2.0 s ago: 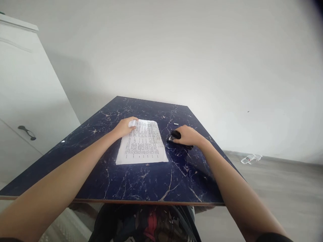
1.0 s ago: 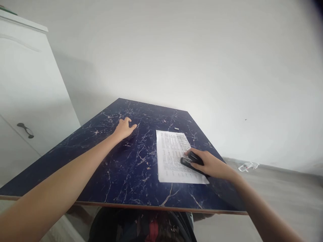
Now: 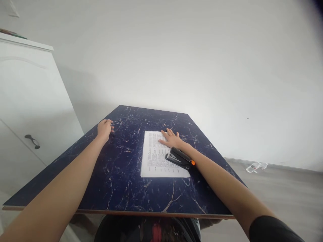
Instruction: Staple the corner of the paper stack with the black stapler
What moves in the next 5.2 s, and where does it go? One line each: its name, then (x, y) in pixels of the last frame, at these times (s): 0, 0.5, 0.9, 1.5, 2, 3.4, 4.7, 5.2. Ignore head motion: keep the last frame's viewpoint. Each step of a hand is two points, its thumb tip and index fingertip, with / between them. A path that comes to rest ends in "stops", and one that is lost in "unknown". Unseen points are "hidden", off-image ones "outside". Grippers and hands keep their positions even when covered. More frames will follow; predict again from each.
printed paper stack: (161, 155) (113, 153) (116, 157) (156, 158) stops
black stapler with orange button: (180, 159) (129, 154) (135, 158) (173, 165) (173, 159) (157, 149) stops
left hand: (110, 121)/(112, 122) (98, 122)/(100, 122) unknown
right hand: (159, 140)/(162, 131) (111, 139)/(117, 128) (122, 144)/(120, 138) (159, 146)/(156, 140) (180, 167)/(179, 162) (167, 149)/(161, 149) stops

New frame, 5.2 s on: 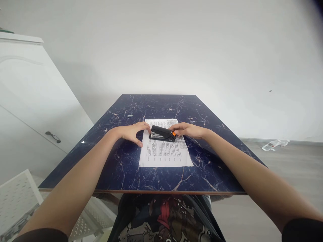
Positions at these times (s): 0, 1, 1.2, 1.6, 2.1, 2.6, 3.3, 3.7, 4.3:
small strip of staples: hidden hidden hidden hidden hidden hidden (147, 120) (158, 123) (161, 125)
left hand: (142, 146)/(151, 133) (144, 144)/(152, 134) (143, 144)/(152, 134) (145, 120)/(146, 121) (147, 116)/(151, 122) (150, 125)/(153, 124) (149, 116)/(147, 116) (162, 125)/(161, 123) (163, 131)/(164, 125)
right hand: (174, 133)/(167, 135) (174, 133)/(167, 135) (175, 134)/(167, 135) (175, 134)/(167, 135) (162, 137)/(163, 136) (168, 132)/(157, 130) (162, 133)/(166, 128) (164, 131)/(161, 129) (166, 130)/(161, 129)

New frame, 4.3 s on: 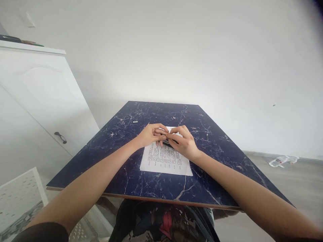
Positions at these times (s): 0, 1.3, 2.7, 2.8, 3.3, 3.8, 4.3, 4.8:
printed paper stack: (166, 150) (166, 150) (166, 150) (166, 150) (166, 150) (166, 150) (162, 145) (159, 137)
black stapler with orange button: (170, 140) (168, 139) (168, 139) (168, 139) (167, 139) (175, 133) (193, 131) (189, 137)
small strip of staples: (135, 122) hidden (156, 135) (156, 135) hidden hidden hidden hidden
small strip of staples: (166, 133) (198, 126) stops
left hand: (167, 139)/(168, 133) (135, 126)/(139, 125) (154, 134)/(158, 137) (153, 134)/(158, 137) (156, 139)/(160, 131) (156, 133)/(149, 127) (149, 129)/(148, 129) (146, 124)/(148, 126)
right hand: (170, 138)/(166, 137) (200, 127)/(198, 127) (176, 132)/(172, 135) (174, 132)/(170, 133) (168, 142)/(165, 137) (176, 134)/(175, 130) (187, 131)/(191, 131) (181, 140)/(186, 140)

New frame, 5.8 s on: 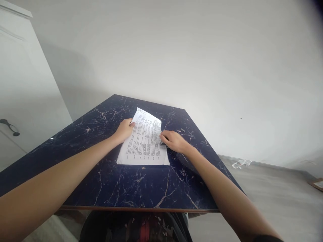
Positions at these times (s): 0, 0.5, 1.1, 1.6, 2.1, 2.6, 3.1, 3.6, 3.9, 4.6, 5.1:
printed paper stack: (144, 138) (144, 138) (143, 144) (144, 146) (183, 156) (176, 156) (117, 148) (121, 150) (148, 153) (153, 154) (153, 154)
black stapler with orange button: (170, 142) (169, 145) (179, 137) (149, 140) (191, 154) (184, 153) (125, 143) (129, 146) (154, 151) (157, 149) (154, 139)
left hand: (135, 123)/(137, 125) (135, 123)/(137, 125) (133, 128)/(131, 127) (129, 123)/(126, 121) (128, 121)/(126, 122) (114, 110)/(113, 114) (85, 106)/(79, 109) (82, 106)/(77, 110) (109, 108)/(101, 114) (136, 142)/(143, 135) (133, 147)/(141, 133)
right hand: (160, 135)/(167, 142) (155, 141)/(159, 143) (173, 136)/(177, 136) (147, 140)/(147, 133) (184, 143)/(184, 141) (163, 133)/(169, 126) (112, 127)/(124, 117) (120, 134)/(116, 127) (144, 135)/(139, 130) (162, 156)/(161, 150) (159, 140)/(156, 137)

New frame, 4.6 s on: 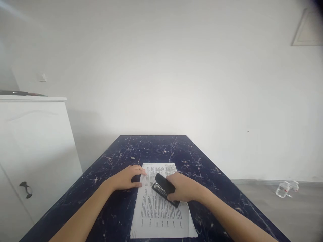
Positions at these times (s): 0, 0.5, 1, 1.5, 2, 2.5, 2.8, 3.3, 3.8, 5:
black stapler with orange button: (166, 190) (161, 177) (161, 177) (161, 176) (161, 172) (159, 168) (160, 182) stops
small strip of staples: hidden hidden hidden hidden hidden hidden (139, 160) (158, 170) (186, 160) hidden
left hand: (142, 185)/(148, 175) (140, 192)/(146, 173) (141, 192)/(146, 174) (141, 190)/(146, 174) (139, 157)/(145, 160) (140, 165)/(142, 164) (137, 154)/(137, 155) (160, 174)/(159, 170) (129, 160)/(130, 160) (132, 164)/(134, 164)
right hand: (170, 200)/(169, 192) (164, 179)/(161, 175) (169, 177)/(163, 174) (160, 184)/(162, 180) (163, 175)/(159, 169) (164, 173)/(159, 167) (159, 187)/(162, 183) (161, 176)/(157, 172) (188, 161)/(185, 160) (188, 162)/(184, 157)

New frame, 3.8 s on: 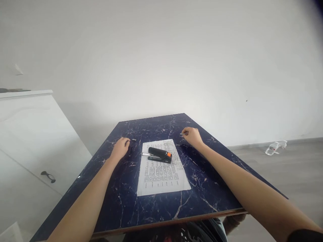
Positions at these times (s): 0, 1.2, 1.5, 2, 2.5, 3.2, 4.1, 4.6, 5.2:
printed paper stack: (161, 166) (161, 166) (161, 166) (161, 166) (161, 166) (161, 166) (162, 168) (162, 167) (154, 156)
black stapler with orange button: (160, 155) (160, 155) (160, 155) (160, 155) (160, 155) (160, 154) (163, 149) (190, 145) (187, 149)
small strip of staples: (134, 140) (136, 143) (136, 144) (145, 152) (146, 153) (144, 153) hidden hidden hidden
left hand: (130, 142)/(131, 141) (133, 145)/(135, 145) (136, 143)/(137, 143) (146, 156)/(147, 153) (147, 155)/(147, 153) (142, 156)/(145, 152) (151, 150)/(148, 146) (146, 152)/(143, 153) (140, 141)/(140, 140)
right hand: (185, 135)/(182, 135) (185, 136)/(181, 133) (185, 136)/(179, 133) (180, 141)/(173, 140) (179, 142)/(173, 141) (160, 149)/(161, 150) (162, 153)/(164, 150) (188, 148)/(187, 146) (181, 154)/(185, 150)

